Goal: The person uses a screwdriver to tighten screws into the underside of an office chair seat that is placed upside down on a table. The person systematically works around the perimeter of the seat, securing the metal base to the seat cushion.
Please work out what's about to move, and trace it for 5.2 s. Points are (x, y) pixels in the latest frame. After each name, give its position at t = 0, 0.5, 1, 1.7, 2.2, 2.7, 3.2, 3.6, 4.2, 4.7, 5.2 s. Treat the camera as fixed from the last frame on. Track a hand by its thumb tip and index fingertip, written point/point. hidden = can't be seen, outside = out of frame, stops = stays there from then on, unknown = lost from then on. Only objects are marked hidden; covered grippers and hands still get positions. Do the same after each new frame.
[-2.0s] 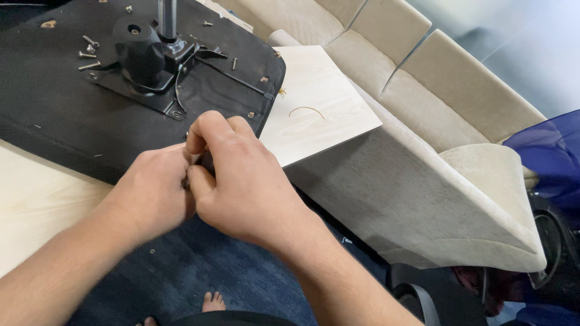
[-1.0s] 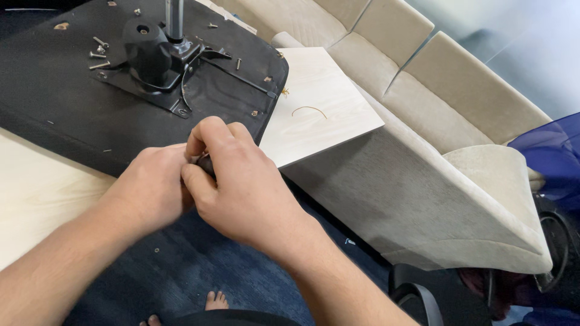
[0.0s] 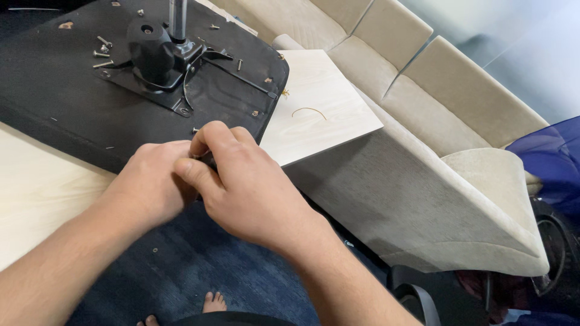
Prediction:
black-handled screwdriver: (208, 161) (206, 163) (203, 167) (202, 163) (200, 163) (189, 162) (193, 158) (199, 140) (196, 132) (195, 132) (174, 129)
left hand: (204, 170)/(200, 165) (199, 173)/(196, 166) (202, 178)/(197, 166) (198, 175)/(196, 166) (201, 180)/(194, 171) (203, 179)/(191, 170) (194, 174)/(188, 166) (198, 160)/(201, 148) (191, 154)/(187, 134) (203, 155)/(194, 119) (194, 154)/(179, 124)
right hand: (181, 164)/(199, 156) (191, 173)/(199, 160) (185, 177)/(193, 162) (183, 175)/(196, 156) (174, 169)/(192, 158) (162, 176)/(177, 145) (191, 174)/(181, 152) (190, 153)/(186, 120) (179, 144)/(187, 116) (178, 122)/(176, 106) (178, 124)/(170, 103)

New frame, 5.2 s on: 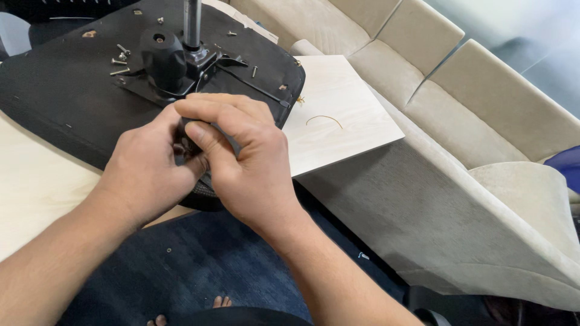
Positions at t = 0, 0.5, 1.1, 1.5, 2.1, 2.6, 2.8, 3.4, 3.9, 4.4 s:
black-handled screwdriver: (188, 132) (196, 124) (204, 127) (199, 130) (191, 125) (190, 128) (178, 129) (188, 133) (187, 136) (185, 130)
left hand: (206, 157)/(194, 127) (209, 149)/(199, 108) (204, 156)/(201, 120) (202, 152)/(188, 121) (202, 150)/(195, 117) (190, 147)/(180, 118) (200, 145)/(192, 113) (188, 152)/(188, 122) (190, 157)/(183, 128) (196, 153)/(190, 124)
right hand: (190, 128)/(184, 107) (203, 133)/(198, 105) (190, 130)/(193, 110) (184, 134)/(180, 110) (191, 140)/(183, 110) (177, 140)/(175, 111) (175, 134)/(166, 109) (173, 143)/(172, 117) (170, 135)/(161, 116) (172, 135)/(162, 107)

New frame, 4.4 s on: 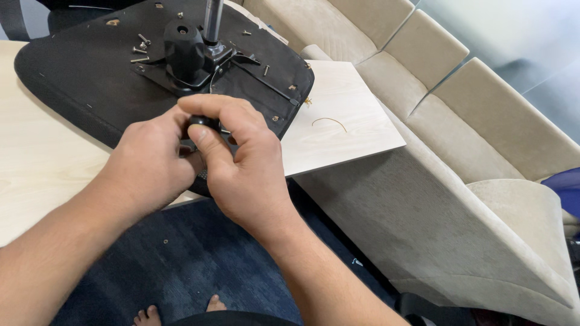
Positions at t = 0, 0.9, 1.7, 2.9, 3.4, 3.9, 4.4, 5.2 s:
black-handled screwdriver: (201, 125) (200, 123) (199, 127) (197, 122) (197, 122) (196, 118) (184, 115) (174, 120)
left hand: (209, 149)/(204, 121) (205, 148)/(198, 124) (199, 158)/(199, 121) (195, 150)/(192, 116) (197, 153)/(191, 121) (209, 145)/(198, 116) (201, 141)/(186, 116) (190, 145)/(176, 125)
right hand: (191, 128)/(183, 101) (191, 125)/(185, 97) (184, 129)/(178, 109) (181, 131)/(188, 99) (176, 130)/(184, 105) (186, 118)/(178, 93) (176, 120)/(162, 89) (166, 126)/(150, 95)

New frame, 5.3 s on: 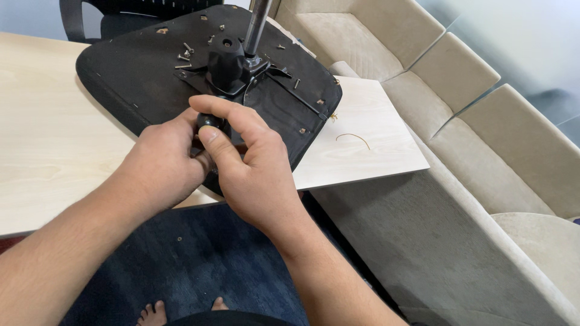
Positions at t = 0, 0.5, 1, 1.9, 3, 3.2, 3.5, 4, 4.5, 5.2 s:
black-handled screwdriver: (210, 124) (201, 129) (199, 129) (218, 122) (230, 116) (236, 120) (232, 116) (230, 114) (238, 115) (227, 118)
left hand: (221, 148)/(212, 122) (212, 152)/(202, 133) (209, 153)/(200, 140) (227, 148)/(220, 117) (232, 142)/(230, 116) (233, 147)/(226, 115) (234, 150)/(228, 110) (236, 147)/(229, 114) (242, 147)/(236, 108) (222, 150)/(218, 122)
right hand: (207, 131)/(194, 103) (201, 136)/(189, 107) (199, 137)/(185, 108) (212, 124)/(198, 98) (231, 116)/(222, 90) (222, 126)/(222, 96) (225, 122)/(220, 93) (228, 119)/(221, 89) (222, 118)/(224, 93) (212, 126)/(218, 100)

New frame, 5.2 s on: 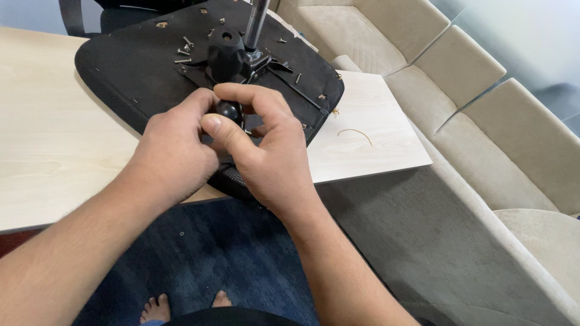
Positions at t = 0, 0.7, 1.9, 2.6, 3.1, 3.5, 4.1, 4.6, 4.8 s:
black-handled screwdriver: (227, 112) (231, 107) (230, 107) (234, 102) (240, 106) (234, 110) (227, 106) stops
left hand: (222, 145)/(218, 117) (239, 131)/(229, 97) (233, 134)/(224, 100) (231, 134)/(226, 105) (236, 137)/(232, 118) (235, 137)/(236, 111) (221, 133)/(231, 109) (233, 135)/(233, 105) (239, 134)/(230, 105)
right hand: (212, 119)/(217, 93) (222, 113)/(220, 86) (220, 114)/(216, 90) (226, 104)/(221, 84) (222, 102)/(226, 86) (237, 102)/(231, 85) (230, 100)/(223, 84) (234, 102)/(225, 85) (231, 102)/(220, 83)

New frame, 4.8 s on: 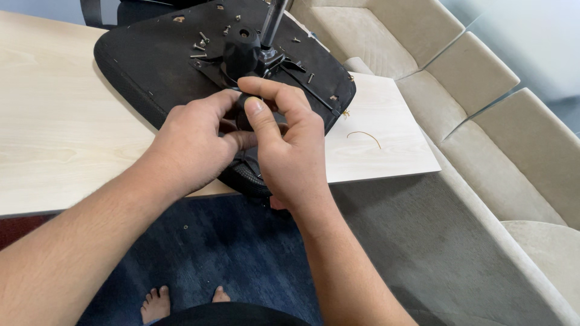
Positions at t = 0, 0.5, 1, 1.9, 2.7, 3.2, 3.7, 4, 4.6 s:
black-handled screwdriver: (245, 107) (245, 107) (257, 105) (256, 103) (263, 104) (259, 106) (259, 102) (258, 101) (249, 99)
left hand: (256, 134)/(248, 104) (258, 134)/(249, 103) (255, 136)/(251, 103) (263, 129)/(257, 98) (264, 133)/(260, 106) (266, 132)/(250, 111) (262, 129)/(255, 98) (253, 130)/(252, 101) (257, 126)/(248, 101)
right hand: (251, 102)/(241, 83) (253, 101)/(242, 84) (239, 104)/(242, 88) (249, 109)/(250, 87) (250, 102)/(251, 86) (240, 105)/(243, 91) (249, 104)/(248, 82) stops

